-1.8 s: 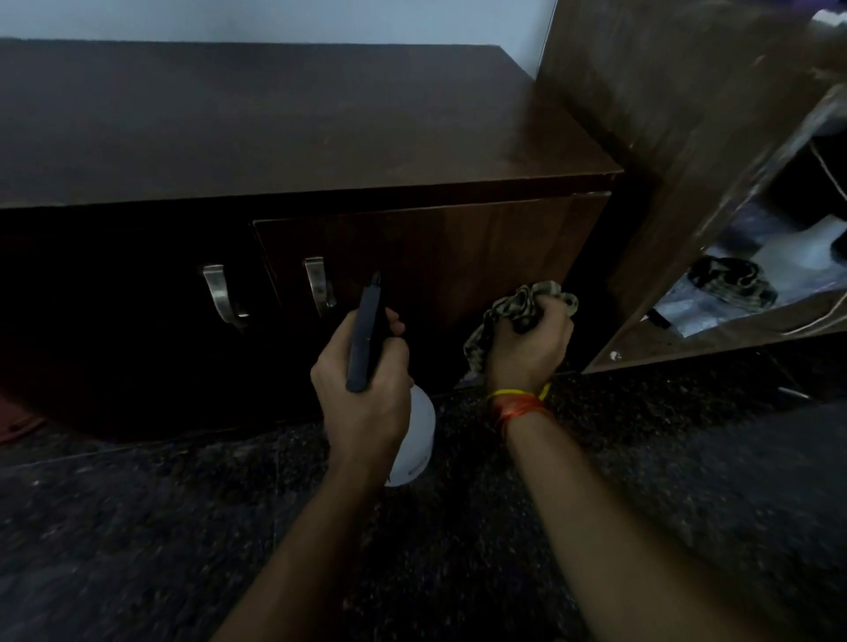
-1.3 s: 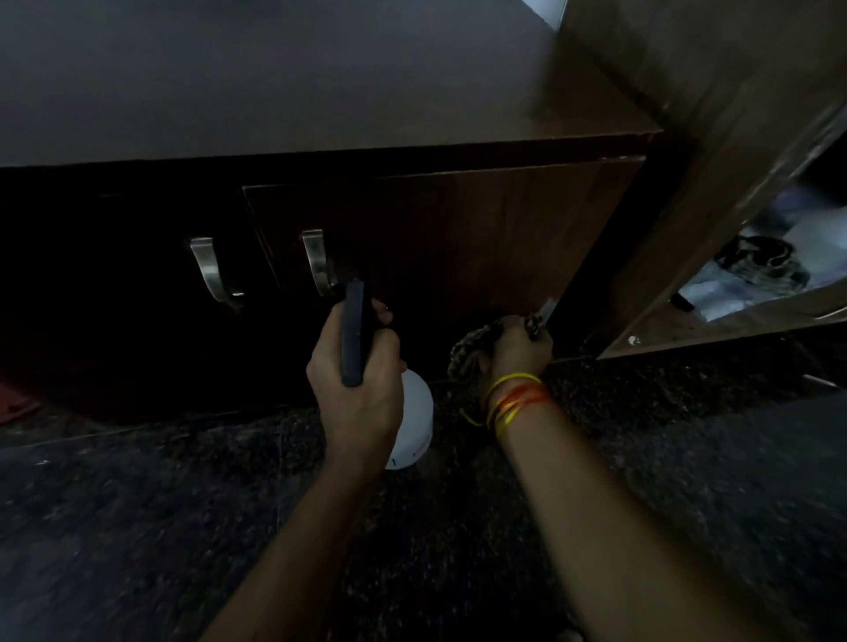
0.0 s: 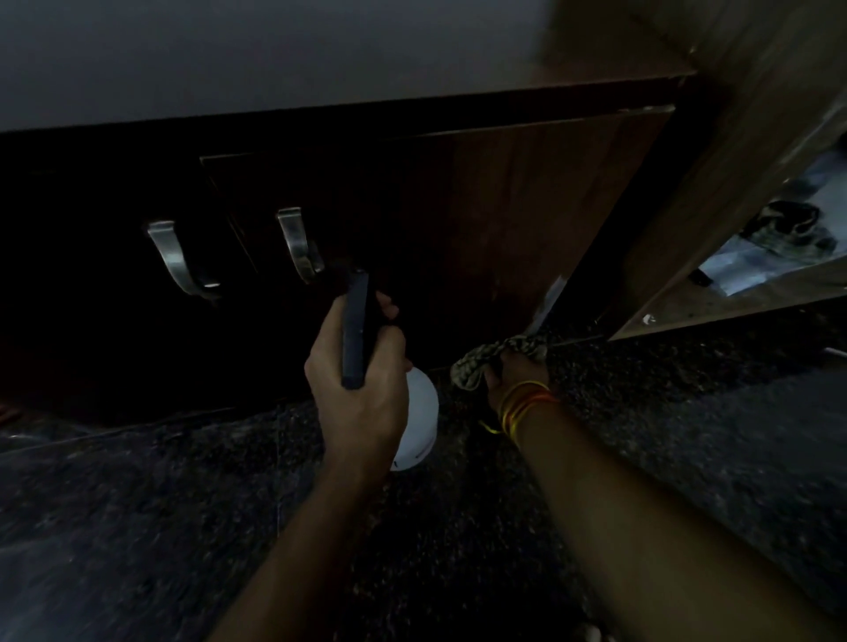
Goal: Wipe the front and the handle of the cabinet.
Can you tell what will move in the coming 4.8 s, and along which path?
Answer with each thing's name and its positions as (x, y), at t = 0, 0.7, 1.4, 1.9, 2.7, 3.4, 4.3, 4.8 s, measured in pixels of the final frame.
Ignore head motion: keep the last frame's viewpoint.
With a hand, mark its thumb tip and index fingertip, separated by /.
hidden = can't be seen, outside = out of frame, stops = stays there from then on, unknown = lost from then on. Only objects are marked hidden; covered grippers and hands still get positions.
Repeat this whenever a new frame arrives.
white spray bottle with dark nozzle: (412, 405) (439, 398) (450, 399) (412, 401) (385, 402) (320, 429) (220, 461) (197, 464)
dark checkered rag: (495, 355) (543, 289) (616, 155) (586, 170) (542, 251) (431, 291) (317, 250) (297, 240)
left hand: (387, 324)/(395, 310) (413, 307)/(421, 288) (417, 292)/(429, 269) (368, 294)/(381, 276) (347, 312)/(360, 300) (273, 332)/(285, 319) (166, 344)/(163, 335) (134, 357)/(143, 350)
right hand: (506, 359)/(526, 349) (548, 287)/(562, 270) (617, 148)/(684, 94) (564, 177)/(642, 124) (544, 253)/(598, 227) (437, 285)/(480, 273) (274, 266)/(325, 229) (267, 288)/(290, 220)

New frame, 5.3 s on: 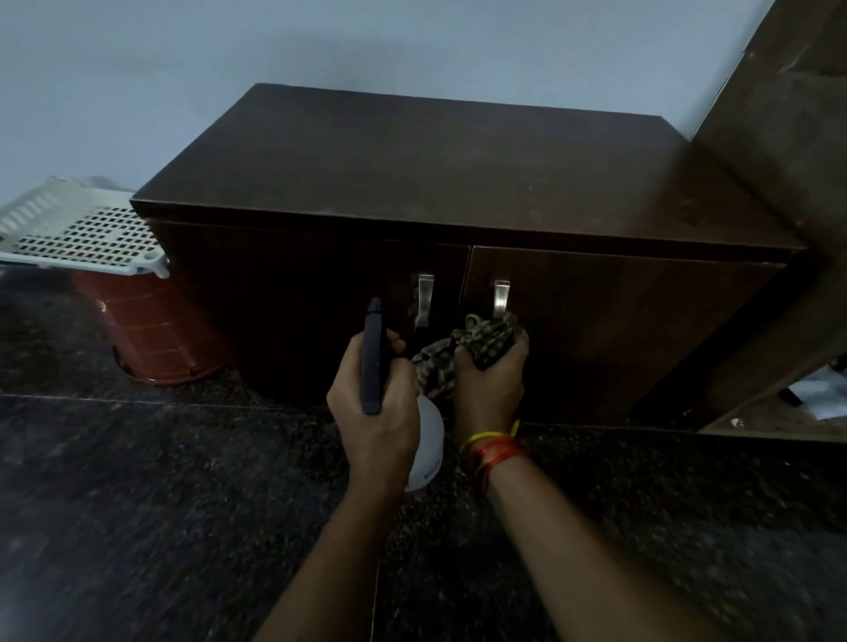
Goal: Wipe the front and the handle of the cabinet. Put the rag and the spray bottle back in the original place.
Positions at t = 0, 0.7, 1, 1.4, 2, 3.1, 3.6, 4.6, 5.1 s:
white spray bottle with dark nozzle: (423, 432) (383, 436) (349, 430) (331, 433) (362, 426) (364, 365) (377, 226) outside outside
dark checkered rag: (466, 348) (418, 344) (397, 336) (385, 327) (441, 302) (515, 237) (611, 61) outside (76, 8)
left hand: (399, 355)/(406, 351) (358, 363)/(367, 358) (321, 355)/(328, 348) (305, 357)/(317, 353) (338, 346)/(346, 339) (346, 182)/(359, 206) outside outside outside
right hand: (459, 346)/(507, 323) (406, 333)/(439, 328) (407, 317)/(438, 325) (405, 309)/(421, 321) (426, 305)/(463, 282) (508, 252)/(526, 203) (614, 80)/(608, 50) outside outside

